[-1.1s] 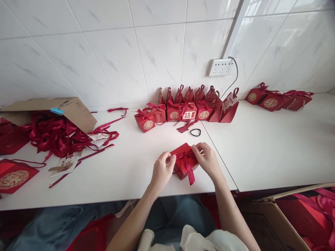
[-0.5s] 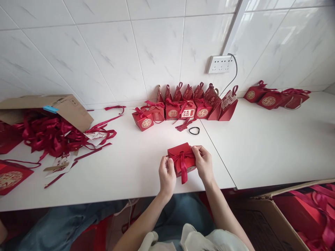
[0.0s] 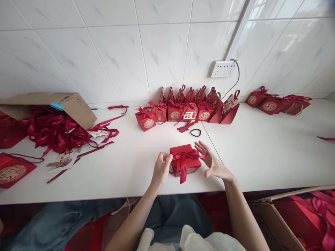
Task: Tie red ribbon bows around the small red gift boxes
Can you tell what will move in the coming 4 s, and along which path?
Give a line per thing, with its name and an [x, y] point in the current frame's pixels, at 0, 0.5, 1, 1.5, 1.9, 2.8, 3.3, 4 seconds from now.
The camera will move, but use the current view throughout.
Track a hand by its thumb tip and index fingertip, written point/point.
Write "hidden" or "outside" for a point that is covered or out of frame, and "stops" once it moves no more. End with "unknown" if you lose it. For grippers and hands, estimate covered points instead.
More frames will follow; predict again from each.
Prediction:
small red gift box with ribbon bow: [185, 160] [196, 157] [220, 174] [278, 188] [295, 192] outside outside outside
left hand: [171, 154]/[170, 160] [192, 174]/[193, 177] [195, 164]/[191, 170] [174, 144]/[173, 148] [175, 146]/[172, 151] [178, 152]/[175, 155] stops
right hand: [204, 171]/[198, 142] [195, 170]/[219, 145] [219, 188]/[264, 165] [301, 210]/[306, 185] outside/[289, 185] unknown

